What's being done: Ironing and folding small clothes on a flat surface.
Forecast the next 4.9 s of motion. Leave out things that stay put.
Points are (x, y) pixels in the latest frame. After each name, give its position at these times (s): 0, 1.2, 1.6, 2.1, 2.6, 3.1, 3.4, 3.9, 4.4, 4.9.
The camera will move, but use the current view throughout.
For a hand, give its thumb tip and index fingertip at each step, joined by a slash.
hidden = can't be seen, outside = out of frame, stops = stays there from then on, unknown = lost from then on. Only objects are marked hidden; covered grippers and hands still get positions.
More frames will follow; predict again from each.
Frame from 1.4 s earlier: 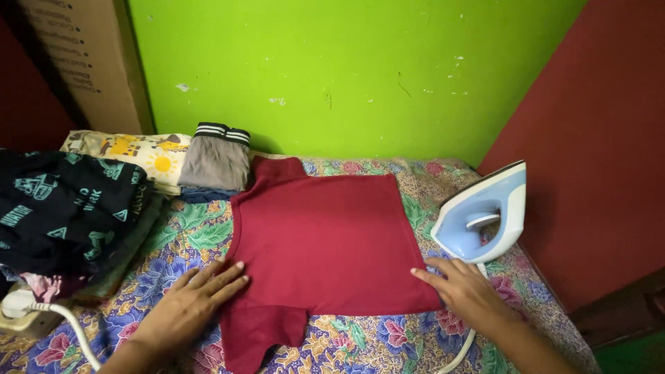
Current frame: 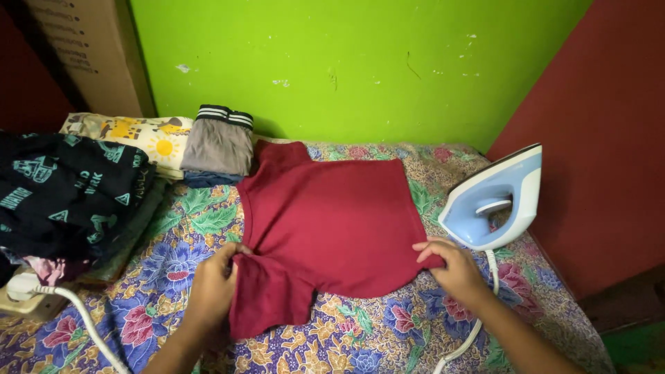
maroon child's T-shirt with bus print: (327, 229) (328, 238) (326, 244) (326, 244) (325, 247) (328, 246) (327, 246) (321, 244) (324, 242) (325, 247)
left hand: (242, 259)/(249, 255) (227, 235)/(221, 238) (233, 244)/(226, 251) (237, 252)/(229, 248) (237, 226)/(245, 238) (241, 233)/(236, 253) (243, 221)/(244, 234) (224, 226)/(222, 230) (235, 245)/(226, 252) (228, 257)/(222, 263)
right hand: (432, 267)/(424, 261) (423, 240)/(433, 247) (421, 249)/(433, 251) (420, 252)/(427, 236) (395, 252)/(397, 237) (414, 247)/(436, 253) (409, 249)/(431, 246) (413, 247)/(428, 252) (410, 247)/(428, 245) (414, 250)/(431, 241)

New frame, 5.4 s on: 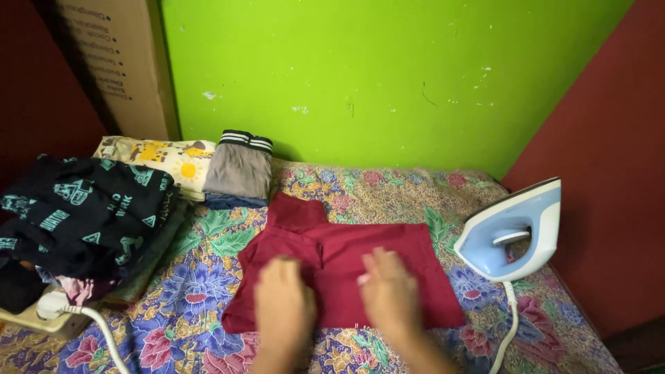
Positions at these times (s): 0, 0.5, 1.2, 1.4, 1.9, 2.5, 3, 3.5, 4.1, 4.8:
maroon child's T-shirt with bus print: (341, 274) (337, 277) (343, 273) (343, 270) (339, 270) (340, 274) (342, 278) (339, 282) (345, 296) (345, 299)
left hand: (302, 287)/(294, 268) (288, 291)/(249, 265) (223, 261)/(269, 282) (249, 259)/(261, 279) (285, 265)/(274, 241) (293, 258)/(266, 234) (265, 224)/(268, 231) (260, 231)/(261, 239) (264, 277)/(252, 277) (289, 294)/(268, 260)
right hand: (363, 278)/(368, 256) (396, 277)/(407, 252) (307, 276)/(303, 272) (323, 297)/(317, 306) (318, 266)/(312, 257) (377, 244)/(391, 224) (392, 233)/(387, 218) (403, 254)/(403, 243) (414, 289)/(418, 286) (406, 280)/(420, 257)

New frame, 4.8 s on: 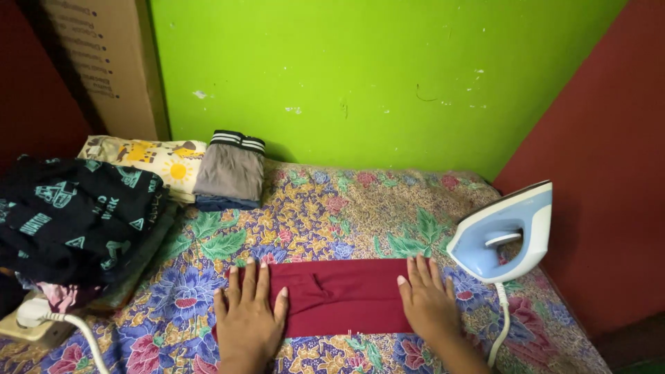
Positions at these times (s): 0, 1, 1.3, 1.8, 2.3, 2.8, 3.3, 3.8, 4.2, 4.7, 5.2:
maroon child's T-shirt with bus print: (341, 297) (341, 300) (341, 300) (332, 305) (336, 312) (339, 301) (347, 300) (321, 326) (338, 300) stops
blue and white clothes iron: (504, 236) (388, 261) (401, 277) (383, 276) (304, 271) (396, 268) (414, 268) (344, 293) (302, 289) (391, 286) (477, 283)
left hand: (284, 293)/(262, 259) (260, 301)/(245, 270) (255, 305)/(242, 271) (258, 300)/(226, 279) (253, 311)/(235, 300) (256, 316)/(251, 272) (267, 281)/(249, 281) (252, 303)/(243, 301) (218, 289)/(213, 287) (281, 305)/(267, 271) (283, 308)/(267, 273)
right hand: (403, 277)/(416, 255) (388, 255)/(391, 236) (384, 257)/(398, 254) (368, 261)/(384, 254) (281, 262)/(304, 248) (376, 248)/(396, 246) (396, 237)/(425, 242) (325, 285)/(346, 273) (278, 274)/(309, 265) (371, 252)/(397, 256) (463, 248)/(484, 256)

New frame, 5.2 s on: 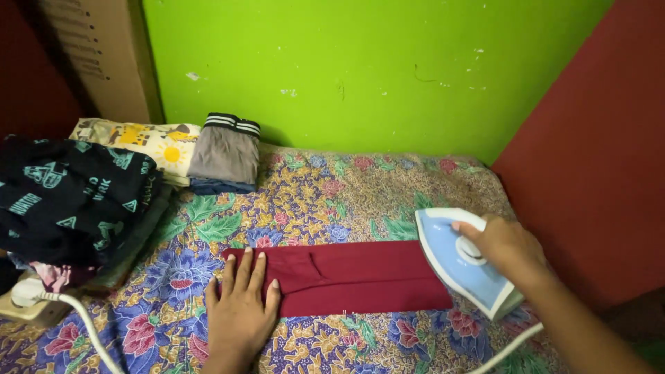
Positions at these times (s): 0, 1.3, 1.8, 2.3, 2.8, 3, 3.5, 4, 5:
maroon child's T-shirt with bus print: (335, 278) (331, 273) (333, 272) (345, 255) (367, 269) (370, 271) (360, 274) (364, 272) (321, 244)
blue and white clothes iron: (467, 260) (496, 220) stops
left hand: (275, 285)/(260, 252) (240, 285)/(214, 268) (240, 246)/(261, 235) (303, 233)/(318, 227) (347, 273)/(335, 246) (350, 277)/(337, 245) (348, 274)/(327, 238) (332, 250)/(304, 235) (298, 202)/(320, 210)
right hand: (454, 226)/(475, 235) (376, 252)/(380, 234) (270, 280)/(276, 247) (381, 215)/(338, 230) (399, 253)/(393, 249) (416, 243)/(423, 233) (367, 258)/(383, 237) (390, 257)/(420, 241) (328, 201)/(336, 168)

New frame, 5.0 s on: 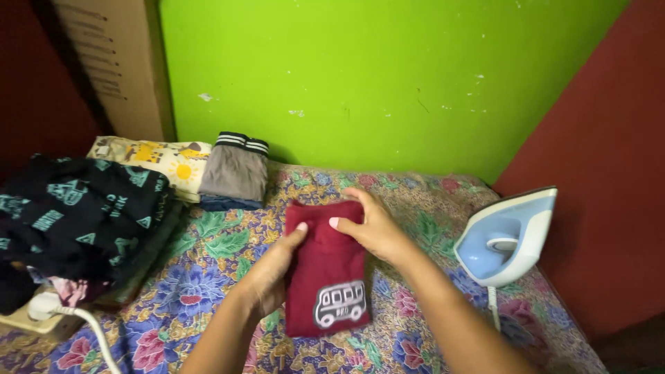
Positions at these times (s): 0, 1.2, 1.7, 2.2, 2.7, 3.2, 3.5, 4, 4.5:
maroon child's T-shirt with bus print: (327, 270) (136, 127) (132, 145) (135, 146) (113, 151) (113, 151) (113, 151) (113, 151) hidden
left hand: (305, 225)/(325, 233) (100, 123)/(69, 103) (104, 157)/(94, 140) (128, 171)/(93, 140) (135, 173)/(116, 149) (185, 177)/(151, 148) (239, 178)/(204, 142) (415, 199)/(371, 127) outside
right hand: (334, 224)/(342, 191) (195, 147)/(218, 122) (180, 163)/(186, 145) (188, 170)/(190, 142) (178, 186)/(177, 165) (226, 184)/(232, 164) (277, 192)/(283, 168) (457, 231)/(464, 194) outside

